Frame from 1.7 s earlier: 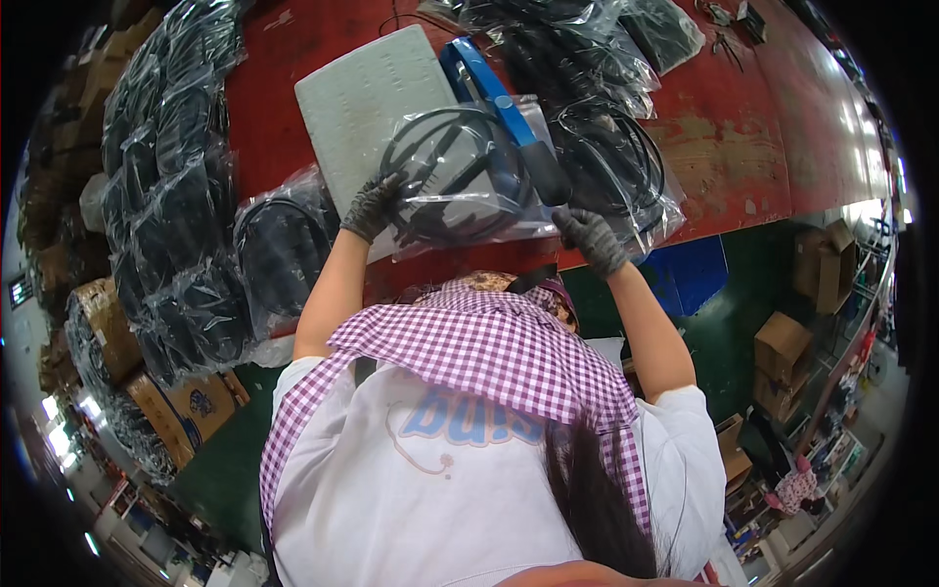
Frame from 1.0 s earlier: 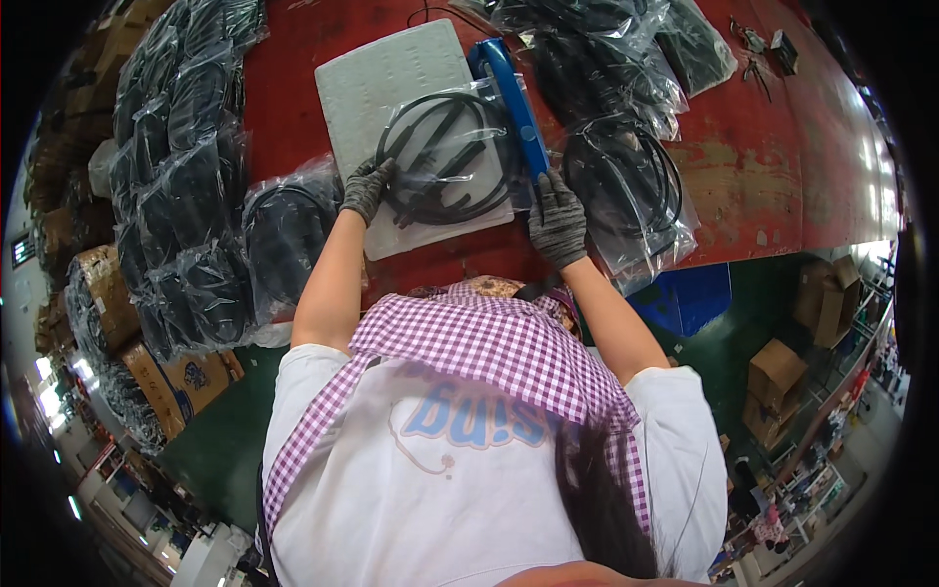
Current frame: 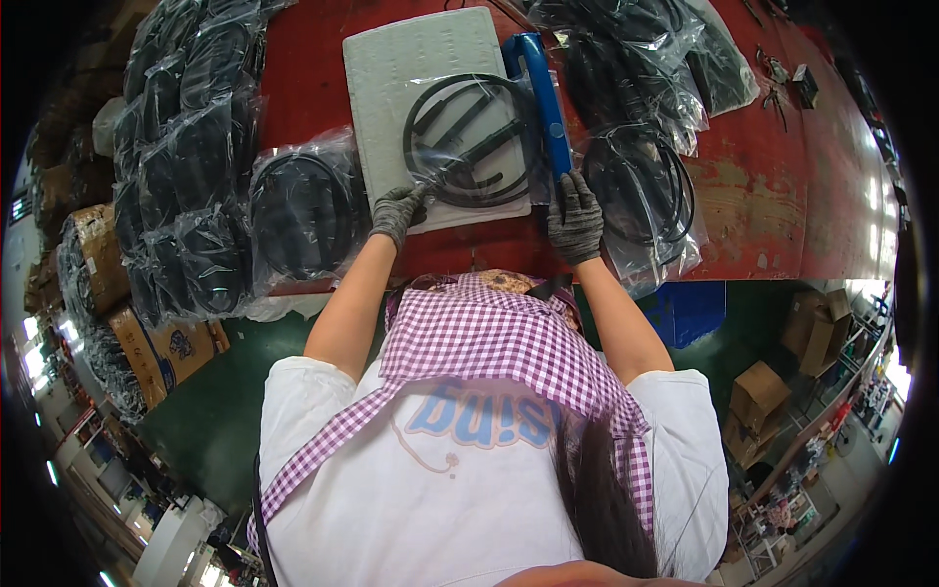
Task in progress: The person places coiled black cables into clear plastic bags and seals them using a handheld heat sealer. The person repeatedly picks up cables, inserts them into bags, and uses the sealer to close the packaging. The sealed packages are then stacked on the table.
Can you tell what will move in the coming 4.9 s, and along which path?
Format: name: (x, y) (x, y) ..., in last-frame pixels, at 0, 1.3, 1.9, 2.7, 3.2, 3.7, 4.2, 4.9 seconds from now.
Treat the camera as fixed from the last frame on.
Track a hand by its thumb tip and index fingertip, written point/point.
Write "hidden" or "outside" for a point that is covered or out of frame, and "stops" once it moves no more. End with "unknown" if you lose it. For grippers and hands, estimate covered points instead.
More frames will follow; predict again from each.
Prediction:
blue heat sealer: (547, 117) (569, 132) stops
bagged coiled black cable: (469, 141) (284, 203) (308, 188) (306, 0) outside hidden hidden hidden
stack of bagged cables: (304, 213) (304, 213) (303, 196) (306, 4) outside outside stops
bagged coiled black cable: (643, 194) (643, 194) (643, 194) (643, 194) (643, 194) (643, 194) (647, 192) (692, 176)
left hand: (421, 187)/(420, 189) (314, 279)/(321, 273) (308, 243)/(333, 229) (316, 27)/(325, 22) outside (362, 79)/(338, 71) (383, 158)/(372, 137) (417, 146)/(398, 126)
right hand: (560, 203)/(567, 179) (332, 189)/(336, 179) (340, 213)/(367, 210) (379, 218)/(379, 205) (381, 221)/(378, 207) (372, 217)/(368, 200) (670, 246)/(668, 245) (739, 199)/(723, 208)

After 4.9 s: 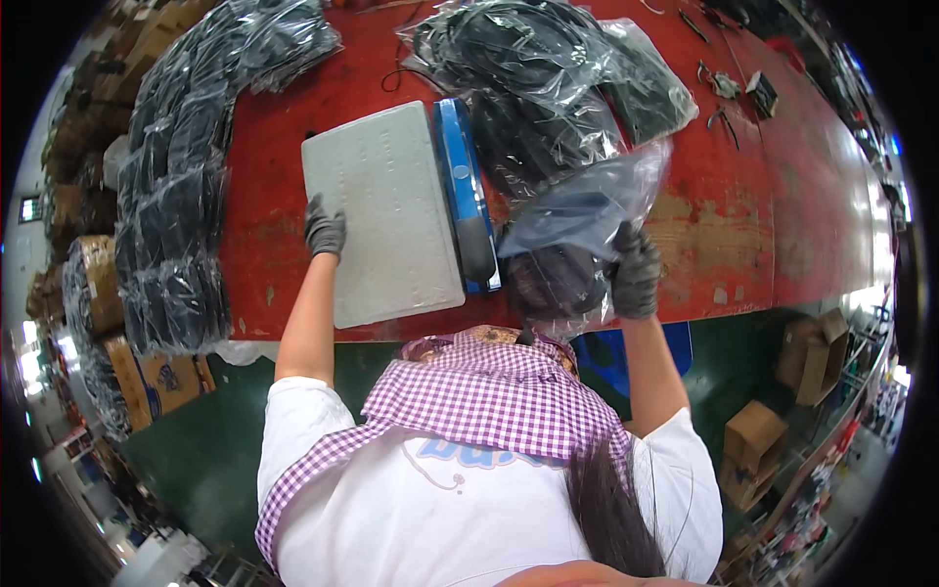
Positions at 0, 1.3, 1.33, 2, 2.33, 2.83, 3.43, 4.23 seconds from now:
bagged coiled black cable: (584, 213) (409, 213) (409, 213) (402, 212) (400, 207) (391, 206) (396, 203) (307, 232)
left hand: (336, 217)/(320, 200) (359, 194)/(358, 191) (361, 192)/(358, 188) (353, 197)/(351, 198) (354, 231)/(356, 236) (348, 241)/(348, 232) (351, 234)/(357, 233) (281, 281)/(286, 276)
right hand: (623, 226)/(609, 240) (489, 257)/(494, 249) (488, 255)/(494, 246) (469, 262)/(475, 231) (468, 263)/(473, 234) (465, 261)/(468, 236) (467, 261)/(474, 233) (553, 318)/(550, 319)

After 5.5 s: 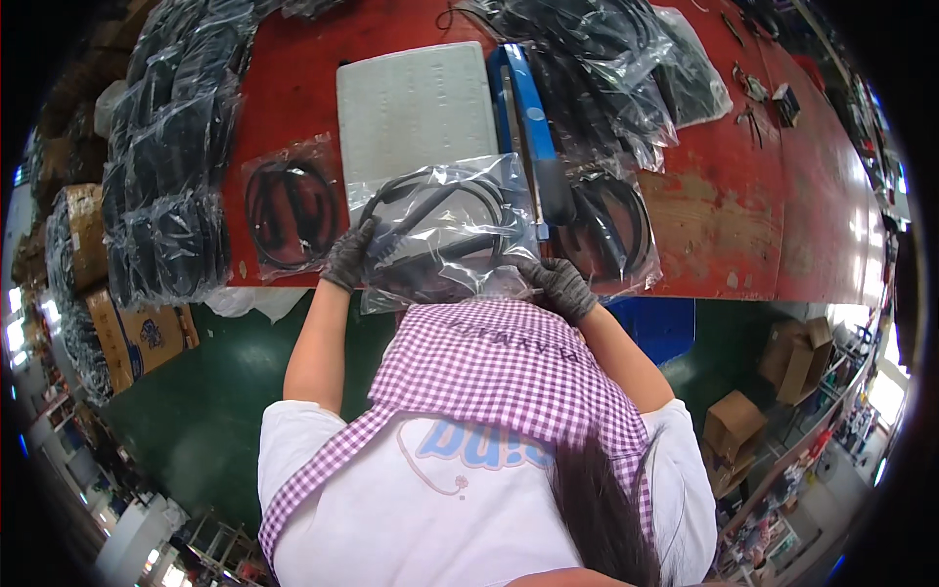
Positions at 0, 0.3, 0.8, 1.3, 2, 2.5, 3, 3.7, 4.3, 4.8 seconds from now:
blue heat sealer: (528, 135) (528, 135) (522, 122) (520, 121) (522, 125) (529, 133) (529, 133) (529, 133) (529, 133) (519, 117)
bagged coiled black cable: (443, 232) (454, 160) (442, 141) (438, 142) (444, 139) (381, 168) (305, 208) (286, 206) stops
bagged coiled black cable: (605, 227) (605, 227) (605, 227) (605, 227) (605, 227) (605, 227) (616, 225) (469, 172) (464, 165) (440, 149)
left hand: (372, 221)/(382, 218) (398, 147)/(402, 147) (387, 135)/(389, 134) (414, 214)/(418, 218) (458, 181)/(463, 185) (344, 192)/(345, 191) (259, 222)/(250, 216) (377, 170)/(413, 173) (407, 139)/(407, 136) (387, 125)/(387, 123)
right hand: (522, 267)/(523, 280) (547, 206)/(544, 210) (514, 205)/(535, 172) (521, 208)/(530, 177) (525, 206)/(533, 176) (606, 271)/(601, 270) (649, 250)/(642, 255) (548, 225)/(542, 235) (556, 198)/(553, 210) (506, 205)/(532, 166)

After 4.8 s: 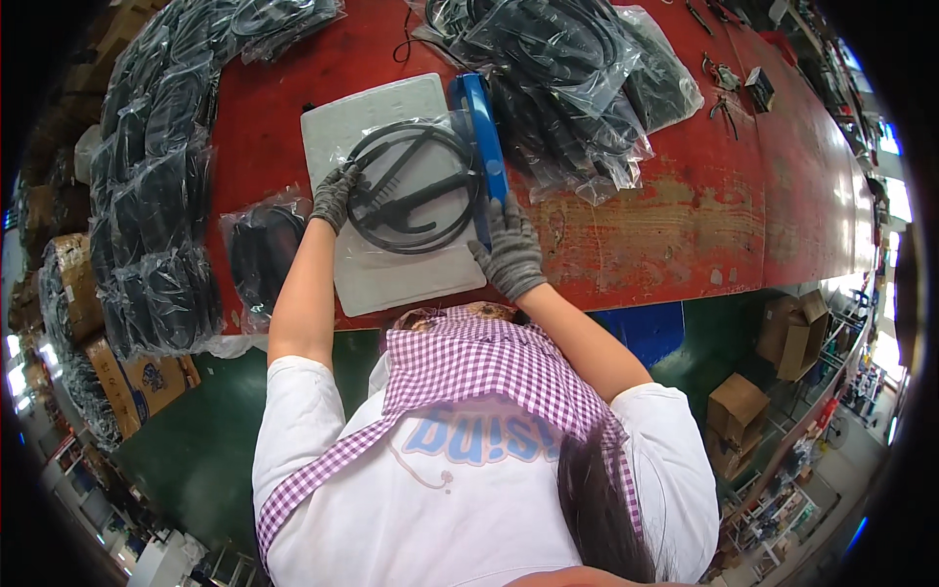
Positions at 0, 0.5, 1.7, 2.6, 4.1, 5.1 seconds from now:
blue heat sealer: (484, 151) (484, 155) (487, 170) (487, 170) (487, 170) (486, 154)
bagged coiled black cable: (411, 186) (407, 184) (403, 185) (276, 257) (266, 264) (266, 264)
bagged coiled black cable: hidden hidden (575, 147) (576, 121) (441, 237) (412, 185)
left hand: (356, 169)/(356, 167) (360, 218)/(362, 217) (358, 209)/(363, 207) (294, 288)/(295, 283) (374, 208)/(380, 205) (351, 185)/(344, 176)
right hand: (479, 243)/(500, 202) (491, 244)/(495, 216) (509, 203)/(507, 191) (606, 146)/(604, 143) (531, 292)/(526, 298) (493, 246)/(498, 216)

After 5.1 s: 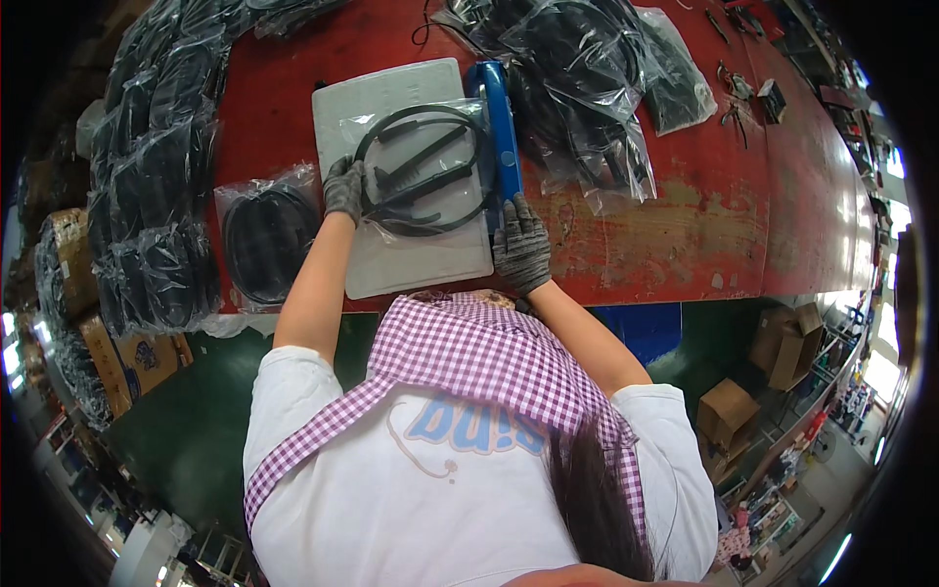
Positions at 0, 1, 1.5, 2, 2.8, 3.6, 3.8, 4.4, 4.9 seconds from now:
bagged coiled black cable: (423, 169) (422, 165) (423, 169) (356, 193) hidden hidden hidden hidden hidden
bagged coiled black cable: hidden hidden (595, 150) (595, 150) (603, 161) (432, 208) (435, 235) (435, 169) (427, 171)
left hand: (360, 165)/(353, 156) (439, 200)/(451, 210) (440, 196)/(448, 206) (337, 213)/(333, 216) (226, 247)/(223, 251) (368, 218)/(392, 206) (359, 216)/(374, 205) (386, 151)/(388, 144) (383, 153)/(378, 148)
right hand: (503, 235)/(510, 205) (503, 233)/(508, 205) (535, 213)/(546, 189) (600, 186)/(592, 190) (636, 186)/(621, 192) (582, 243)/(568, 267) (517, 276)/(515, 277) (538, 222)/(536, 222) (484, 220)/(504, 191)

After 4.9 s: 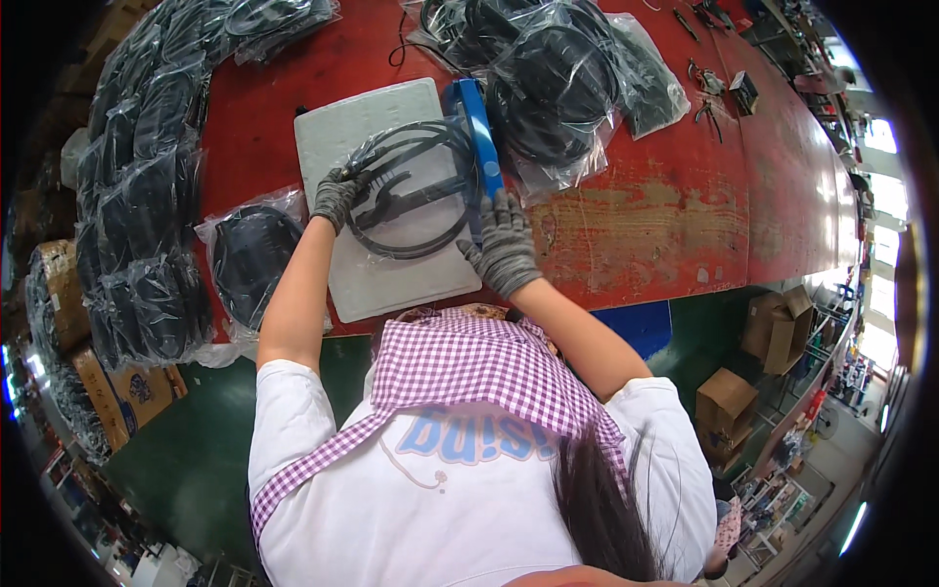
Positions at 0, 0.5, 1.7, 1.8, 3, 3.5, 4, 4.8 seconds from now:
blue heat sealer: (481, 154) (468, 153) (482, 157) (482, 156) (486, 173) stops
bagged coiled black cable: (411, 191) (399, 190) (394, 178) (392, 178) (423, 189) (303, 240) (272, 264) (245, 190)
left hand: (367, 175)/(362, 171) (363, 181)/(353, 174) (345, 205)/(333, 205) (342, 205)/(338, 208) (403, 272)/(409, 240) (315, 314)/(318, 299) (296, 312)/(306, 307) (254, 239)/(259, 238)
right hand: (470, 236)/(488, 206) (476, 248)/(476, 232) (473, 245)/(477, 230) (471, 243)/(474, 227) (439, 229)/(431, 223) (338, 260)/(336, 245) (322, 247)/(333, 240) (292, 216)/(310, 207)

